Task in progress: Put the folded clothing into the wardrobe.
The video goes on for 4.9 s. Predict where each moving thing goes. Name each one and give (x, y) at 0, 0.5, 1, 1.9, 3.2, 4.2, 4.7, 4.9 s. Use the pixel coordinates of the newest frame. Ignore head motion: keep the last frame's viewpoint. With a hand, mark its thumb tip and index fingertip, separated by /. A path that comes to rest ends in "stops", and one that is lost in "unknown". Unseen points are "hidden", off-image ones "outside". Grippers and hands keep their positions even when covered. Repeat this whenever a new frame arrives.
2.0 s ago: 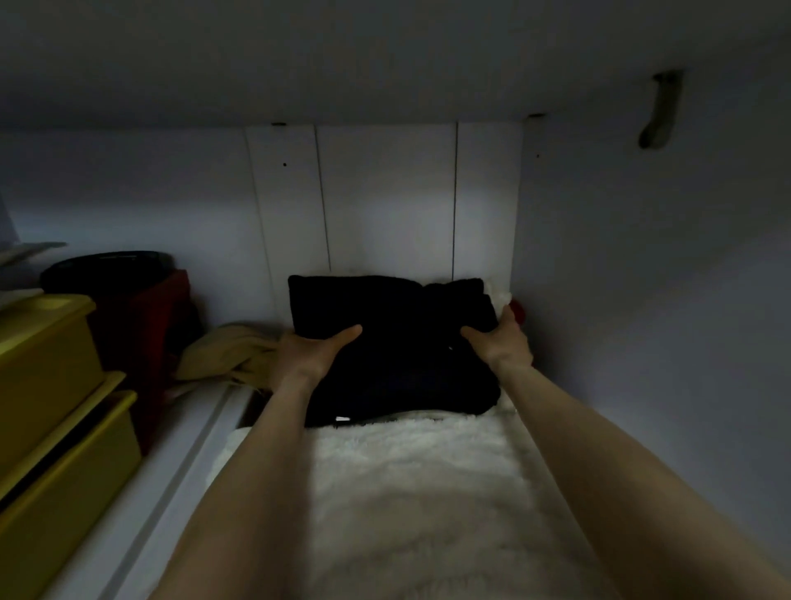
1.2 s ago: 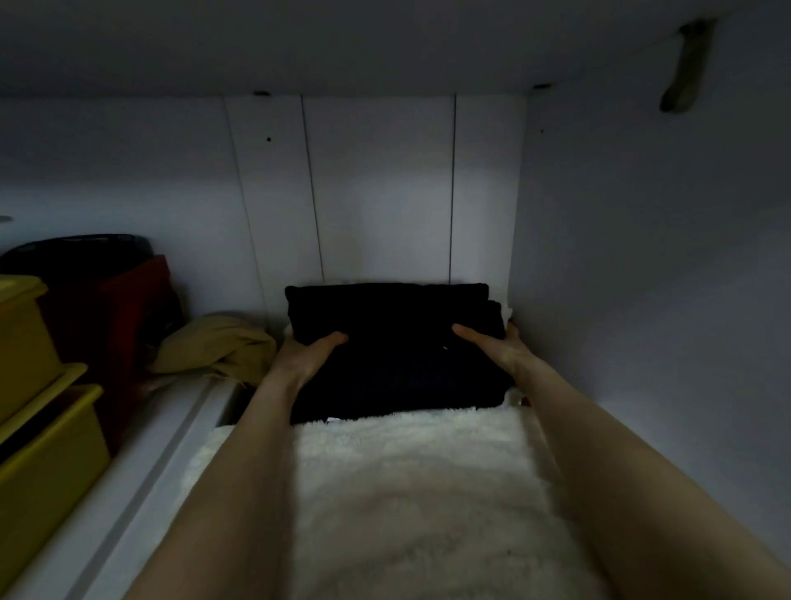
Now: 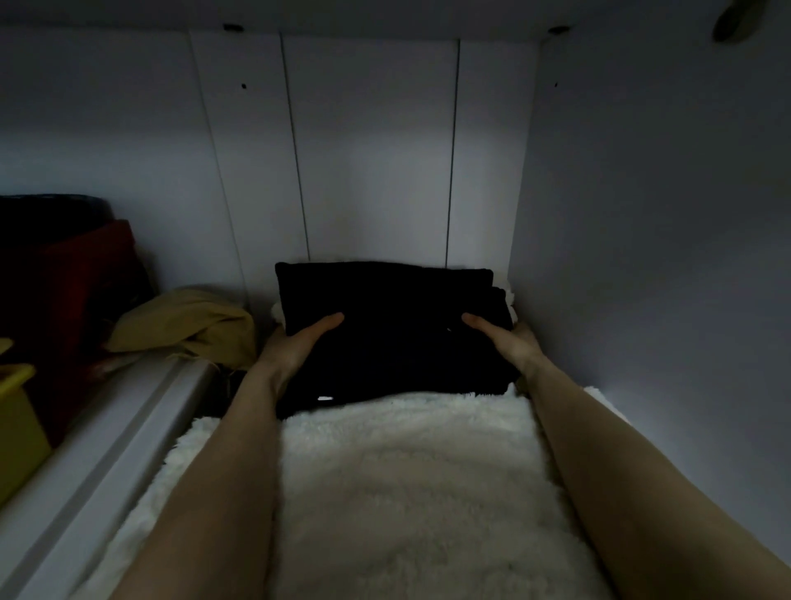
stack of folded black and cream clothes: (393, 332) (381, 251) (396, 318) (391, 301) (383, 318) hidden hidden hidden
left hand: (341, 313)/(321, 318) (305, 213)/(256, 240) (332, 288)/(269, 301) (406, 307)/(378, 266) (357, 311)/(317, 294) unknown
right hand: (461, 311)/(488, 316) (467, 207)/(508, 211) (458, 285)/(489, 309) (408, 334)/(410, 273) (405, 296)/(428, 276) unknown

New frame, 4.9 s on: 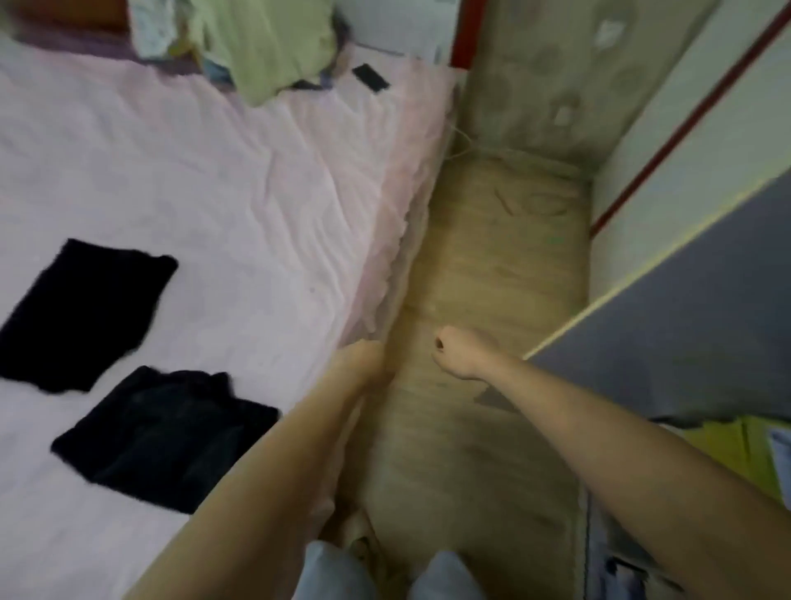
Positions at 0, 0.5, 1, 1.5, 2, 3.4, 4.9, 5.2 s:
black leather garment: (167, 433) (167, 433) (156, 453) (179, 452) (164, 434) (4, 331) (104, 280) (207, 308)
folded black fabric trousers: (84, 314) (84, 314) (84, 314) (84, 314) (84, 314) (160, 353) (254, 372) (289, 415)
left hand: (390, 364)/(382, 357) (68, 487)/(61, 495) (93, 450)/(51, 454) (103, 428)/(67, 441) (89, 476)/(82, 492) outside (44, 281)/(15, 306) (162, 281)/(131, 285)
right hand: (434, 347)/(442, 352) (149, 382)/(160, 381) (145, 427)/(173, 392) (154, 423)/(154, 415) (129, 410)/(123, 370) outside/(8, 273) (136, 247)/(175, 246) (241, 292)/(269, 292)

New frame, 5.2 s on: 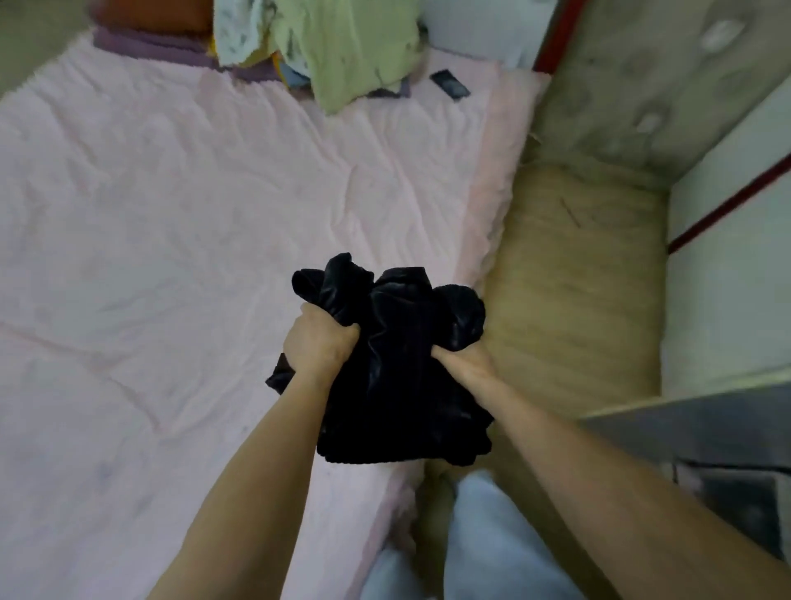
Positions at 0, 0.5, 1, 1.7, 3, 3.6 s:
black leather garment: (393, 359) outside outside outside outside outside
folded black fabric trousers: (402, 448) outside outside hidden hidden hidden
left hand: (351, 323)/(319, 321) (655, 539)/(617, 498) outside outside outside outside
right hand: (423, 344)/(443, 343) outside outside outside outside outside

